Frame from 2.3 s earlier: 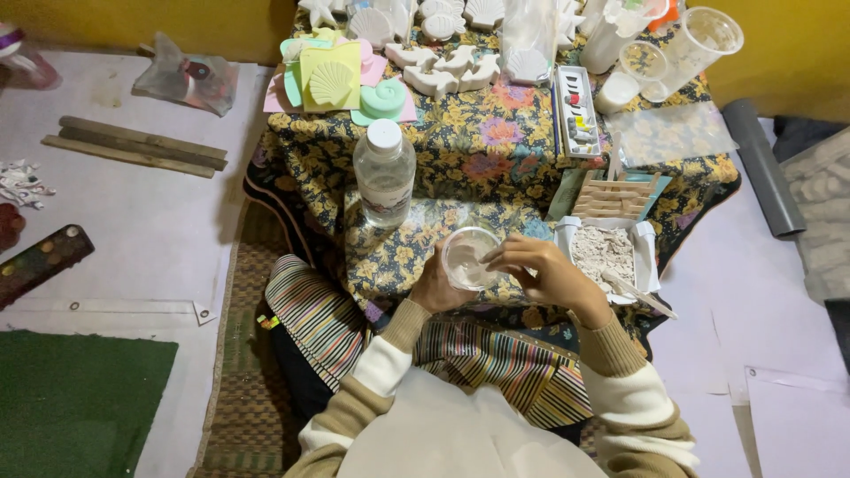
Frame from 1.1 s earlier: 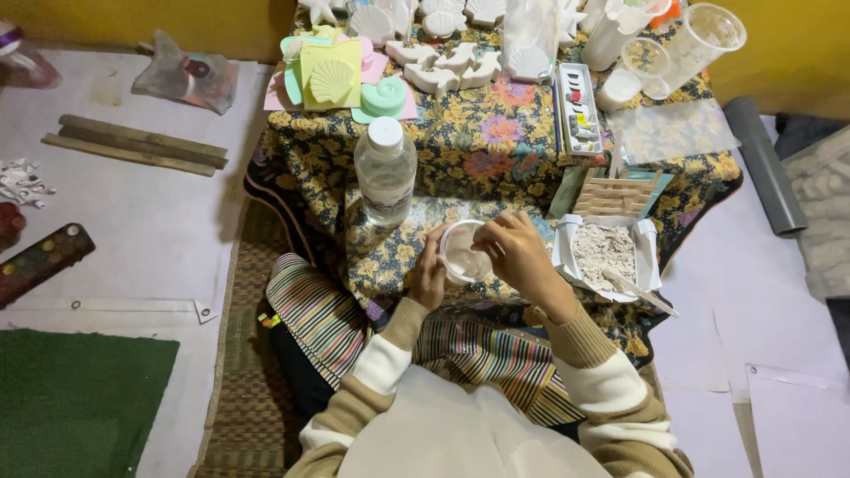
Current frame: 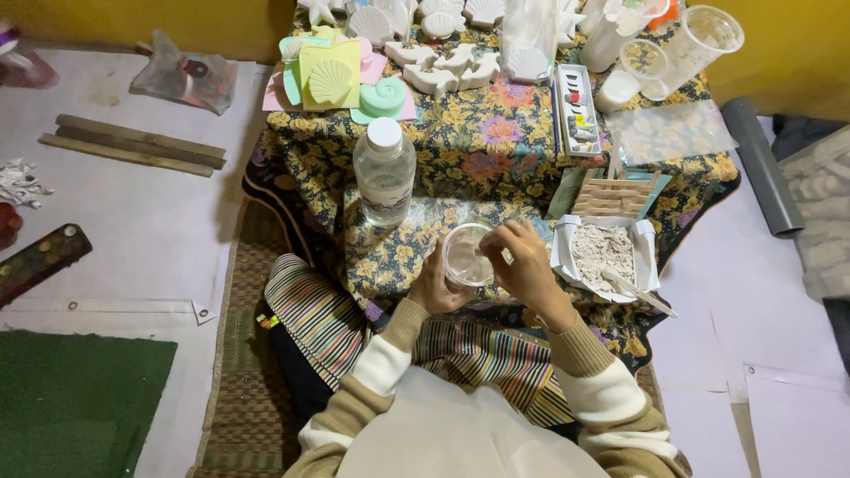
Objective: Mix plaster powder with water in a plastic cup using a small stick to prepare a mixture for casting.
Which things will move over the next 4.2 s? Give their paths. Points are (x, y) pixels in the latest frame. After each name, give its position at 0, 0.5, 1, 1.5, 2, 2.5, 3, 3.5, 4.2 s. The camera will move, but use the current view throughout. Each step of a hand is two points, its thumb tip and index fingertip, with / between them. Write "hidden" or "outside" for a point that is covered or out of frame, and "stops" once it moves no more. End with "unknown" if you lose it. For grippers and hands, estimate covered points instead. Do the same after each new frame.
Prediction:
small stirring stick: (477, 254) (481, 252) (483, 252) (484, 252) (474, 272) (474, 261) (488, 256) (485, 255) (469, 253)
right hand: (484, 240)/(483, 248) (490, 239)/(486, 243) (479, 244)/(475, 249) (491, 246)/(485, 235) (484, 271)/(485, 283) (474, 254)/(476, 264) (498, 246)/(491, 257) (508, 245)/(491, 261) (491, 243)/(477, 259)

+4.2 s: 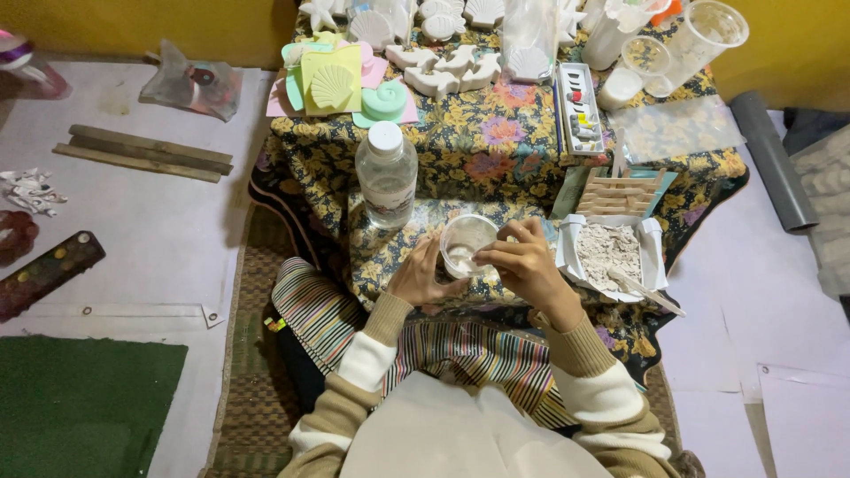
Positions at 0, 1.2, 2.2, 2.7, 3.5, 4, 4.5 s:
clear plastic cup with wet plaster mix: (467, 247) (461, 244) (470, 263) (479, 263) (478, 267) (477, 263) (473, 261)
small stirring stick: (473, 256) (467, 258) (471, 268) (491, 271) (489, 281) (482, 274) (495, 265)
left hand: (465, 283)/(451, 238) (456, 279)/(445, 239) (471, 288)/(463, 242) stops
right hand: (495, 245)/(481, 262) (479, 253)/(471, 263) (485, 262)/(475, 271) (495, 267)/(495, 270) (504, 280)/(498, 284) (493, 273)/(487, 278) (508, 262)/(501, 264)

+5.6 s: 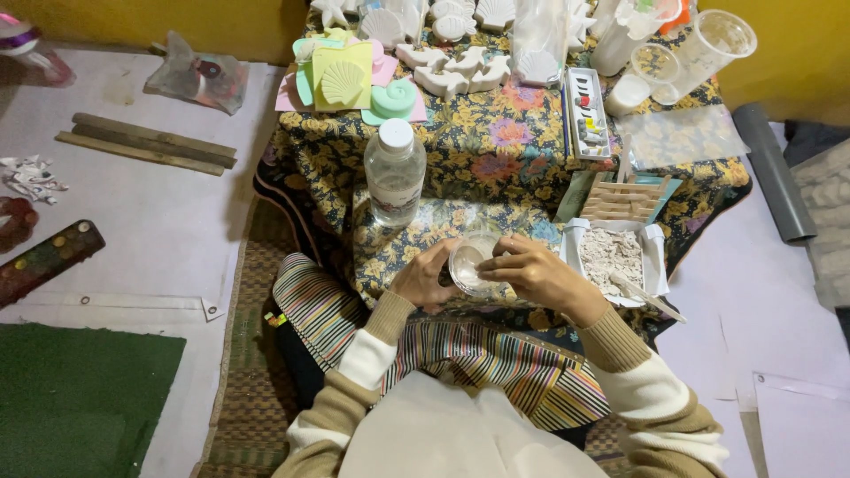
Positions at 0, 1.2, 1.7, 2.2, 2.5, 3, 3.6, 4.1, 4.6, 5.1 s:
clear plastic cup with wet plaster mix: (475, 266) (466, 252) (456, 240) (463, 246) (467, 251) (472, 272) stops
small stirring stick: (475, 271) (468, 256) (457, 242) (469, 243) (467, 261) (480, 271) (477, 285) (479, 282) (475, 277) (484, 281)
left hand: (471, 286)/(466, 248) (469, 286)/(454, 240) (459, 275)/(450, 232) (461, 280)/(446, 234) (473, 282)/(452, 243) (475, 281)/(464, 249) stops
right hand: (495, 267)/(484, 280) (472, 259)/(472, 266) (461, 241)/(464, 248) (474, 238)/(475, 245) (470, 262)/(470, 268) (486, 269)/(482, 273) (498, 296)/(485, 297) (505, 293)/(488, 287) (488, 278)/(479, 282) (498, 284)/(494, 282)

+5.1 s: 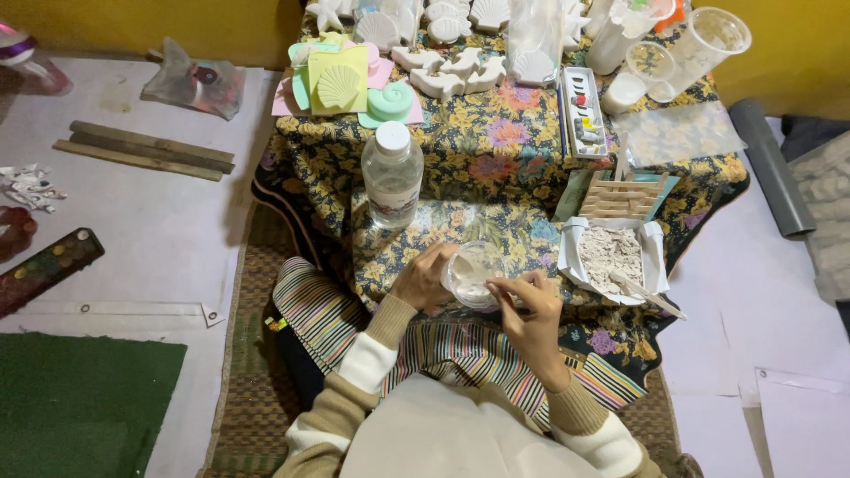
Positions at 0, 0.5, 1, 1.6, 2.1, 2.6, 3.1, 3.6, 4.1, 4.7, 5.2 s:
clear plastic cup with wet plaster mix: (474, 275) (474, 275) (472, 256) (500, 242) (543, 313) stops
tall plastic cup of plaster powder: (619, 35) (619, 35) (619, 35) (619, 35) (619, 35) (600, 11) outside (513, 227) (461, 298) (449, 298) (452, 306)
small stirring stick: (481, 283) (474, 282) (494, 263) hidden hidden hidden hidden hidden (473, 302) (461, 319) (467, 336)
left hand: (474, 285)/(461, 257) (474, 284)/(463, 257) (482, 285)/(463, 240) (496, 276)/(482, 213) (574, 70)/(583, 23) (611, 33)/outside outside (541, 236)/(477, 157) (486, 303)/(443, 252) (470, 315)/(439, 269) (468, 325)/(442, 271)
right hand: (495, 286)/(491, 283) (489, 287)/(478, 288) (508, 267)/(501, 267) (525, 259)/(525, 237) (666, 100)/(671, 76) outside outside (609, 218)/(601, 166) (478, 301)/(475, 295) (474, 319)/(466, 325) (483, 325)/(472, 338)

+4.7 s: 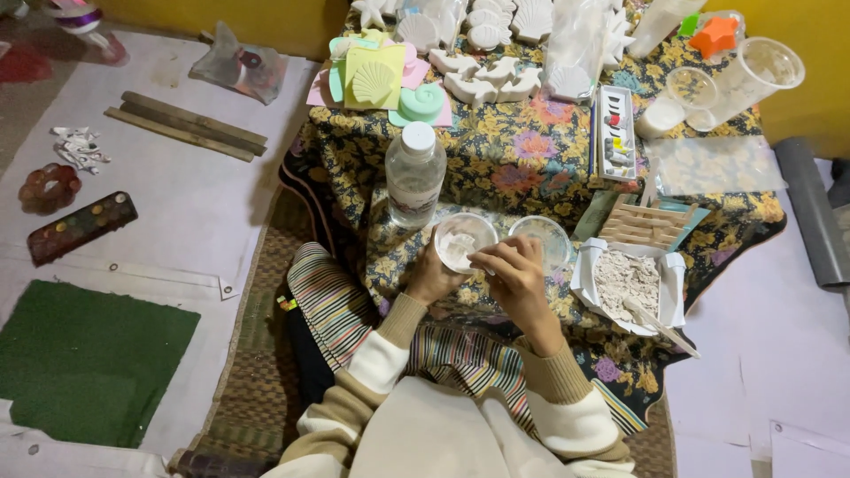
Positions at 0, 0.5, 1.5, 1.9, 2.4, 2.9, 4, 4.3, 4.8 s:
tall plastic cup of plaster powder: (461, 244) (463, 249) (478, 258) (485, 257) (487, 258) (487, 257) (480, 256) (477, 255) (476, 211)
small stirring stick: (470, 255) (474, 270) (507, 277) (538, 271) (543, 274) (543, 275) (579, 262) (569, 263) (553, 264)
left hand: (479, 269)/(455, 224) (476, 276)/(457, 223) (474, 269)/(482, 232) (491, 269)/(484, 220) (499, 273)/(483, 224) (497, 277)/(481, 223) (491, 278)/(471, 223) (489, 272)/(467, 218) (501, 228)/(471, 187)
right hand: (482, 257)/(474, 261) (490, 262)/(478, 271) (513, 275)/(510, 276) (535, 263)/(533, 268) (537, 266)/(533, 281) (545, 268)/(543, 271) (600, 262)/(596, 262) (528, 251)/(524, 253) (525, 240)/(515, 212)

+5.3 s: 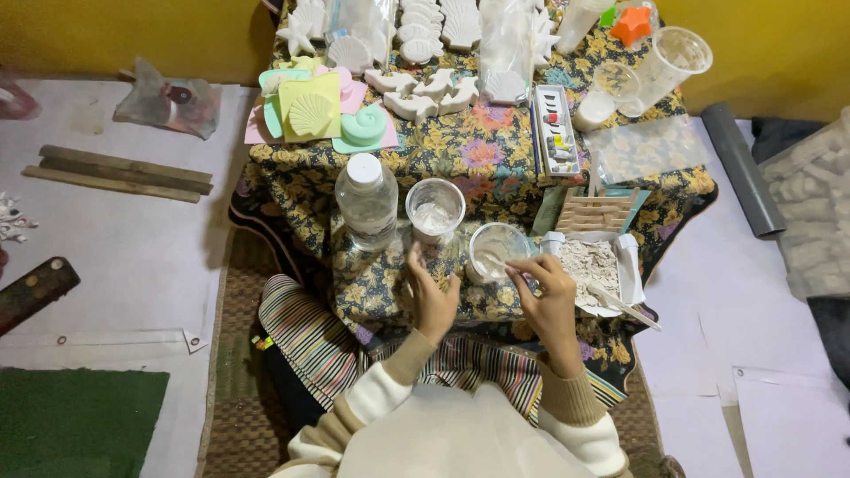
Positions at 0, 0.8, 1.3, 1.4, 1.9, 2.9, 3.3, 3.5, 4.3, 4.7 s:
clear plastic cup with wet plaster mix: (497, 254) (479, 288) (447, 288) (445, 290) (430, 293) stops
small stirring stick: (499, 263) (475, 305) (462, 307) (459, 310) (447, 301) (458, 309) (463, 314) (448, 311) (445, 305) (450, 302)
left hand: (455, 274)/(420, 243) (479, 301)/(462, 270) (461, 299)/(441, 264) (461, 307)/(440, 263) (454, 303)/(433, 264) (457, 300)/(439, 265) (456, 297)/(437, 265) (457, 300)/(438, 267) (456, 296)/(435, 268) (458, 293)/(437, 269)
right hand: (507, 271)/(506, 267) (490, 304)/(482, 305) (477, 307)/(465, 308) (474, 308)/(461, 311) (463, 300)/(451, 307) (470, 309)/(464, 311) (478, 315)/(468, 317) (458, 311)/(448, 312) (463, 307)/(452, 310) (463, 302)/(454, 302)

